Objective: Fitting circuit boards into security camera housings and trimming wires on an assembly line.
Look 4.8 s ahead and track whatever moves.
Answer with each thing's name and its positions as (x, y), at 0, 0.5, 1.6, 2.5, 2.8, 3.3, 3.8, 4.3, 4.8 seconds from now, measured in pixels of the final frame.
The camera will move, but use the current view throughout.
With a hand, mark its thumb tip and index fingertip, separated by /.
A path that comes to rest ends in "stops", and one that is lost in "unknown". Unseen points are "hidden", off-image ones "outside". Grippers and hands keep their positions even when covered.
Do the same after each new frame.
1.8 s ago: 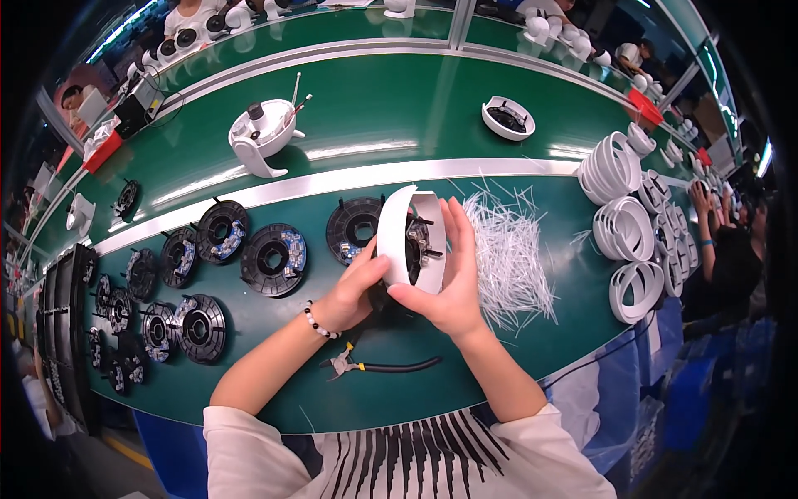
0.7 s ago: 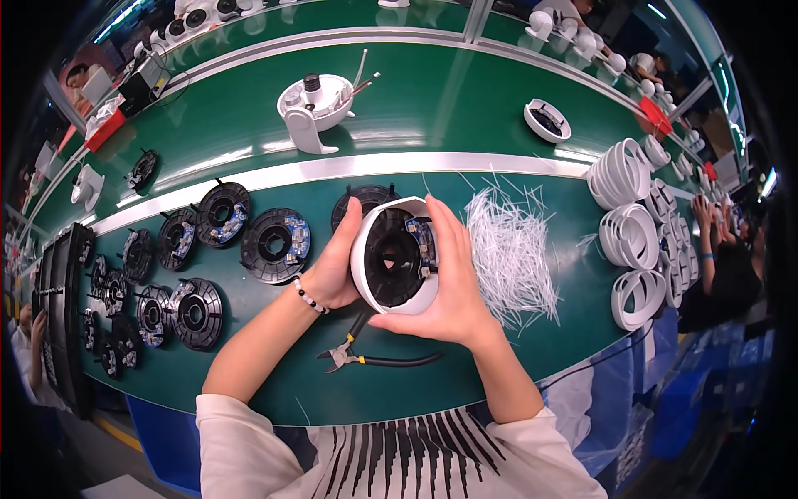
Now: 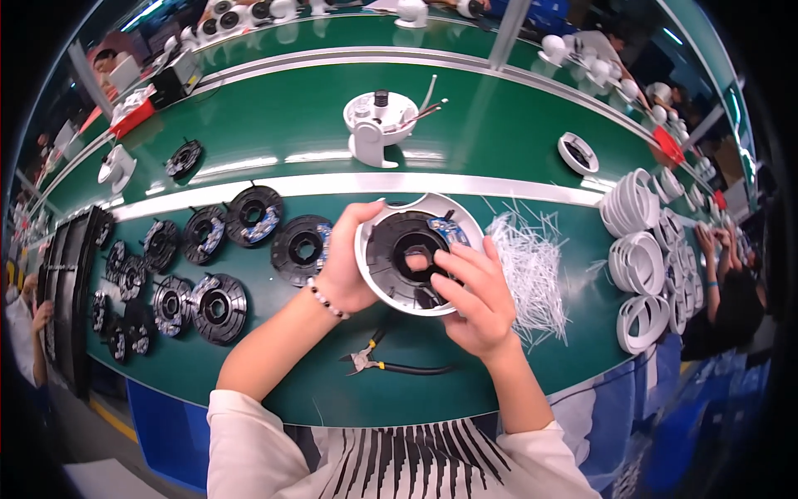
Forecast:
white plastic housing ring: (418, 253) (468, 276) (384, 168) (527, 133) stops
black disc with circuit board: (415, 257) (471, 279) (384, 166) (527, 133) stops
black and yellow wire cutters: (379, 359) (379, 359) (379, 359) (404, 370) (507, 190) (536, 129) (550, 135) (559, 141) (574, 155)
left hand: (379, 200)/(432, 215) (358, 203)/(384, 221) (338, 162)/(361, 187) (319, 175)/(305, 130) (284, 325)/(289, 297) (278, 309)/(284, 291) stops
right hand: (440, 293)/(436, 272) (410, 317)/(411, 299) (399, 396)/(388, 347) (435, 359)/(417, 344) (543, 203)/(539, 180) (558, 142)/(560, 129) (573, 150)/(575, 137) (578, 156)/(581, 146) (586, 174)/(592, 170)

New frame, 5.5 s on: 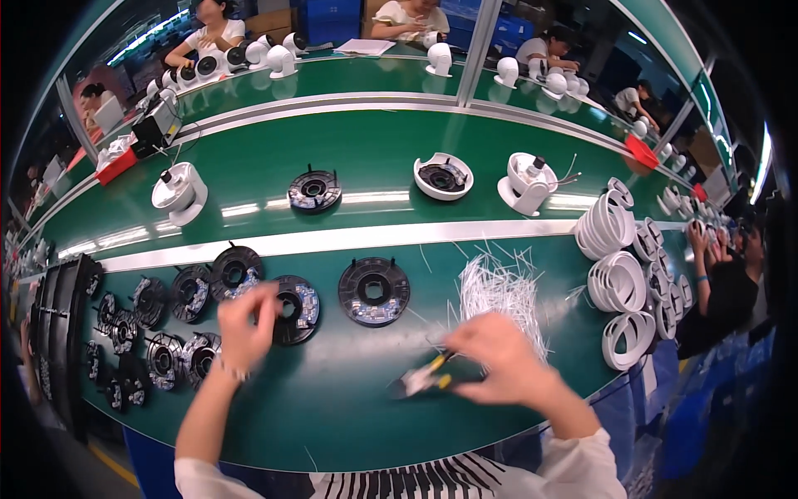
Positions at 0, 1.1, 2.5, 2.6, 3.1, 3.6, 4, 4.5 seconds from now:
black and yellow wire cutters: (436, 373) (369, 437) stops
black disc with circuit board: (314, 191) (325, 203) (265, 320) (299, 335) (341, 374) (328, 361) (334, 377) (309, 370)
white plastic housing ring: (628, 338) (630, 331) (374, 372) (367, 366) (343, 388) (354, 362) (321, 383) (304, 375)
left hand: (268, 295)/(275, 289) (304, 210)/(306, 193) (282, 337)/(232, 302) (311, 353)/(257, 314) (307, 321)/(359, 331) (339, 373)/(329, 309) (297, 337)/(356, 332) (282, 326)/(334, 320)
right hand: (459, 383)/(451, 345) (618, 334)/(618, 336) (372, 409)/(404, 310) (366, 405)/(404, 300) (352, 428)/(361, 328) (361, 401)/(392, 296) (335, 422)/(357, 322) (322, 423)/(329, 317)

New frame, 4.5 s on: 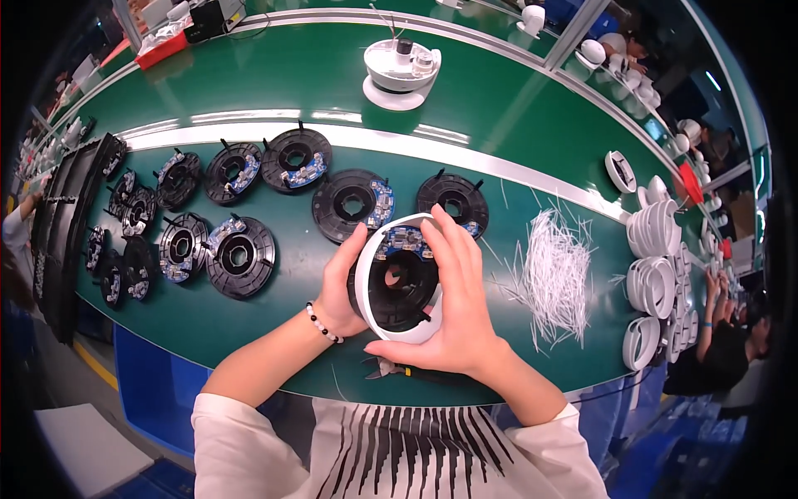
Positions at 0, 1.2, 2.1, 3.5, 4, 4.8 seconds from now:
black disc with circuit board: (395, 274) (399, 267) (395, 278) (388, 284) (387, 261) (429, 100)
white plastic housing ring: (403, 278) (401, 267) (404, 269) (388, 284) (389, 261) (431, 100)
left hand: (358, 220)/(420, 227) (356, 209)/(400, 214) (349, 202)/(417, 217) (330, 204)/(405, 226) (340, 227)/(397, 220) (402, 73)/(427, 85)
right hand: (379, 340)/(434, 219) (386, 324)/(422, 192) (397, 326)/(411, 214) (386, 352)/(399, 227) (384, 335)/(429, 260) (448, 372)/(463, 296)

